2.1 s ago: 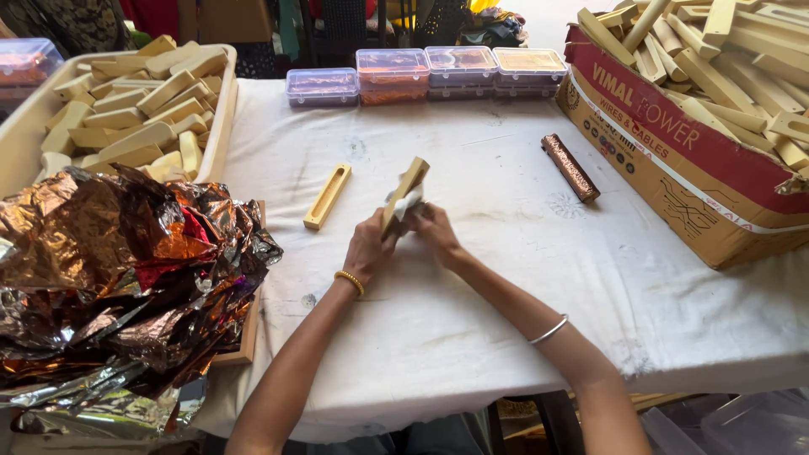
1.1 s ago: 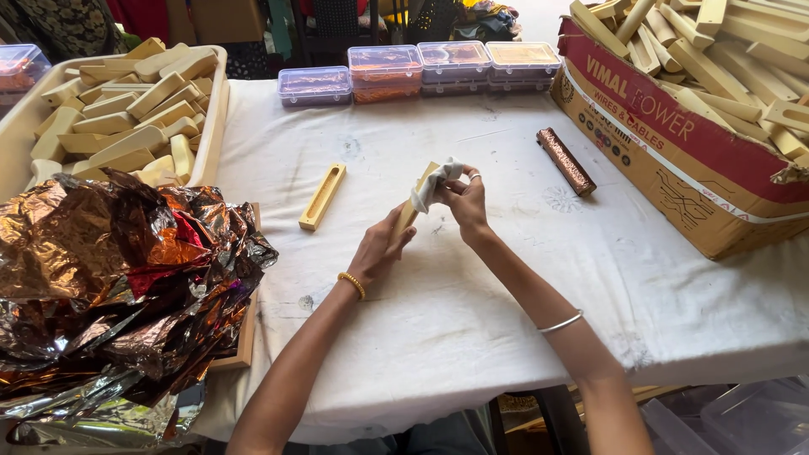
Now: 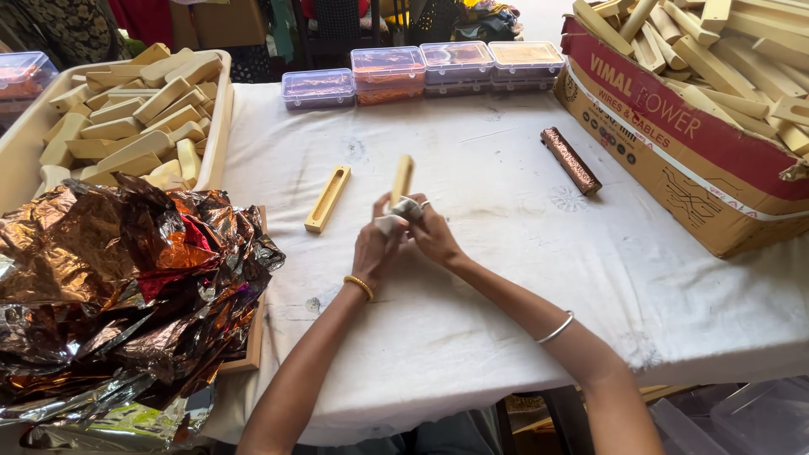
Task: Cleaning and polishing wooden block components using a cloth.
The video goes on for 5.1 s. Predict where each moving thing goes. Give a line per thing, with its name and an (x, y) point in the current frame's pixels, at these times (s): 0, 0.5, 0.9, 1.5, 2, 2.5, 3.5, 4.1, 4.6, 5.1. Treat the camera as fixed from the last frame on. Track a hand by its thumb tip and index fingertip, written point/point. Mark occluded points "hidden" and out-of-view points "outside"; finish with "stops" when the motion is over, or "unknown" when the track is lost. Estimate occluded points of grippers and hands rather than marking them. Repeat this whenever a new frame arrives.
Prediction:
slotted pale wooden block: (398, 192) (398, 179) (417, 201) (404, 205) (399, 205) (385, 185) (411, 206) (420, 203) (420, 203) (407, 201)
small white cloth: (398, 216) (391, 203) (430, 186) (427, 183) (412, 186) (383, 210) (418, 179) (427, 179) (429, 178) (414, 192)
left hand: (399, 217)/(384, 194) (398, 215)/(391, 193) (417, 227)/(405, 196) (396, 220)/(396, 200) (401, 227)/(389, 201) (400, 229)/(368, 186) (423, 256)/(398, 199) (422, 245)/(405, 200) (413, 240)/(404, 199) (404, 233)/(396, 197)
right hand: (407, 210)/(401, 204) (416, 205)/(406, 191) (438, 180)/(453, 164) (432, 179)/(431, 171) (420, 182)/(408, 186) (392, 205)/(385, 220) (430, 170)/(412, 184) (440, 172)/(423, 184) (440, 171)/(421, 180) (427, 182)/(414, 198)

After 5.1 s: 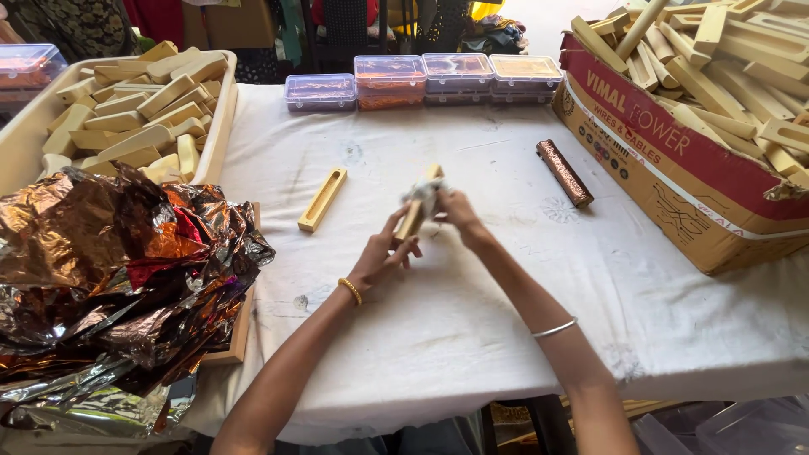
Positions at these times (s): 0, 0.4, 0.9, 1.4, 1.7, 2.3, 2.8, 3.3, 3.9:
slotted pale wooden block: (418, 205) (400, 186) (412, 179) (428, 188) (426, 198) (439, 196) (436, 193) (432, 197) (420, 164)
small white cloth: (425, 196) (397, 215) (407, 207) (426, 189) (429, 189) (452, 166) (450, 168) (430, 190) (420, 207)
left hand: (414, 236)/(408, 201) (403, 230)/(387, 190) (415, 237)/(412, 205) (413, 230)/(414, 214) (406, 231)/(404, 224) (421, 244)/(415, 232) (411, 238)/(407, 234) (404, 239)/(399, 228) (381, 205)/(363, 181)
right hand: (439, 187)/(424, 202) (409, 204)/(400, 218) (430, 188)/(415, 195) (438, 180)/(422, 185) (449, 179)/(432, 185) (466, 168)/(461, 159) (462, 166)/(448, 164) (449, 182)/(434, 186) (426, 201)/(423, 183)

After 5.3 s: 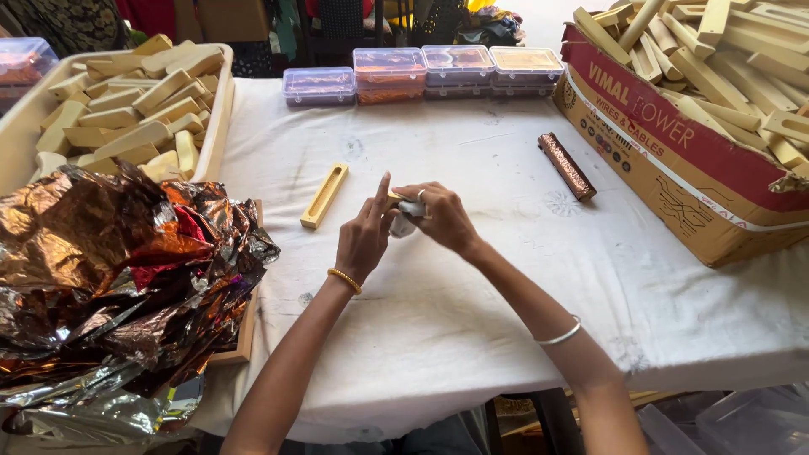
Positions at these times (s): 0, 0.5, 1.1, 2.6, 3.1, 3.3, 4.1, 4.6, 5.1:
small white cloth: (406, 216) (396, 210) (434, 206) (432, 204) (431, 204) (402, 212) (426, 208) (417, 215) (404, 220)
left hand: (397, 210)/(384, 174) (404, 219)/(382, 180) (400, 219)/(382, 187) (398, 218)/(389, 201) (399, 215)/(388, 200) (397, 215)/(387, 200) (394, 211)/(390, 203) (377, 202)/(386, 207) (386, 204)/(387, 208)
right hand: (403, 213)/(396, 189) (404, 213)/(390, 190) (436, 199)/(431, 192) (426, 211)/(430, 197) (425, 209)/(430, 197) (402, 219)/(403, 204) (425, 213)/(425, 201) (415, 223)/(413, 207) (406, 227)/(404, 211)

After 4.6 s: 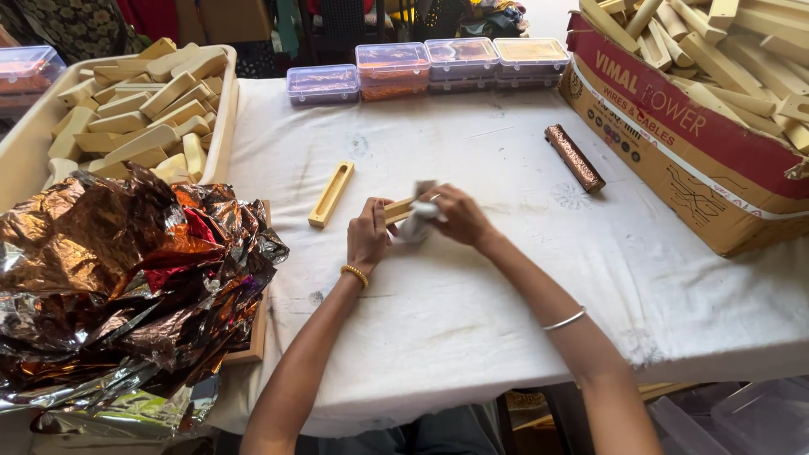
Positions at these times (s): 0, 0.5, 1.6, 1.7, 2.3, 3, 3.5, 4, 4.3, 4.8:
slotted pale wooden block: (404, 209) (411, 206) (417, 212) (425, 211) (428, 219) (430, 218) (421, 219) (413, 220) (414, 221) (407, 222)
small white cloth: (421, 211) (409, 216) (436, 189) (442, 197) (444, 207) (449, 207) (440, 212) (433, 213) (432, 216) (454, 221)
left hand: (381, 199)/(390, 205) (390, 202)/(391, 206) (411, 217)/(410, 206) (417, 224)/(414, 205) (419, 228)/(417, 215) (422, 229)/(421, 211) (416, 230)/(412, 214) (414, 229)/(405, 216) (407, 229)/(402, 210) (404, 227)/(404, 202)
right hand: (420, 219)/(417, 203) (411, 223)/(408, 207) (454, 178)/(450, 162) (461, 175)/(454, 165) (463, 172)/(443, 186) (462, 172)/(443, 189) (451, 177)/(435, 191) (443, 181)/(433, 195) (437, 185)/(439, 204) (406, 210)/(407, 204)

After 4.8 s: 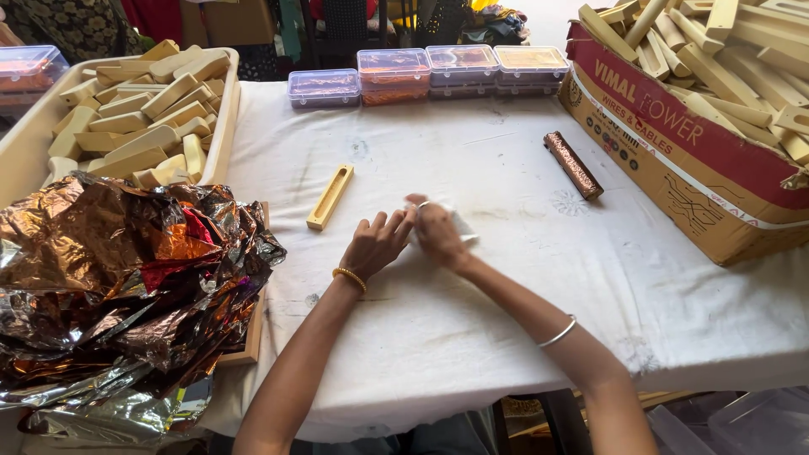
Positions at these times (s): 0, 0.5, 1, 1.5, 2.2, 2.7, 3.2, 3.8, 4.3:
small white cloth: (456, 227) (454, 217) (441, 214) (438, 226) (446, 221) (436, 215) (446, 214) (438, 214) (422, 209)
left hand: (406, 232)/(407, 207) (414, 231)/(420, 209) (416, 238)/(426, 219) (416, 235)/(426, 218) (411, 230)/(412, 218) (402, 229)/(410, 210) (399, 225)/(407, 205) (390, 224)/(392, 192) (389, 218)/(399, 192)
right hand: (409, 215)/(410, 209) (429, 205)/(428, 198) (422, 214)/(417, 220) (398, 236)/(387, 225) (409, 221)/(406, 210) (407, 234)/(405, 229) (411, 222)/(416, 223) (408, 217)/(410, 204) (423, 198)/(425, 187)

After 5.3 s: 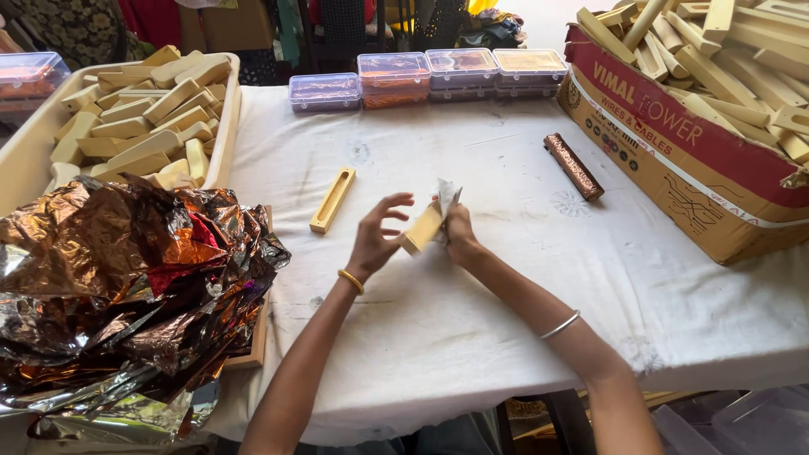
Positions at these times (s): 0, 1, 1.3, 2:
slotted pale wooden block: (425, 226) (409, 207) (427, 213) (433, 217)
small white cloth: (446, 202) (422, 187) (455, 183) (459, 186)
left hand: (416, 231)/(408, 191) (403, 206)/(406, 217) (430, 231)/(417, 223) (432, 228)/(423, 228)
right hand: (449, 193)/(432, 201) (422, 195)/(430, 167) (454, 177)/(447, 173) (462, 178)/(454, 189)

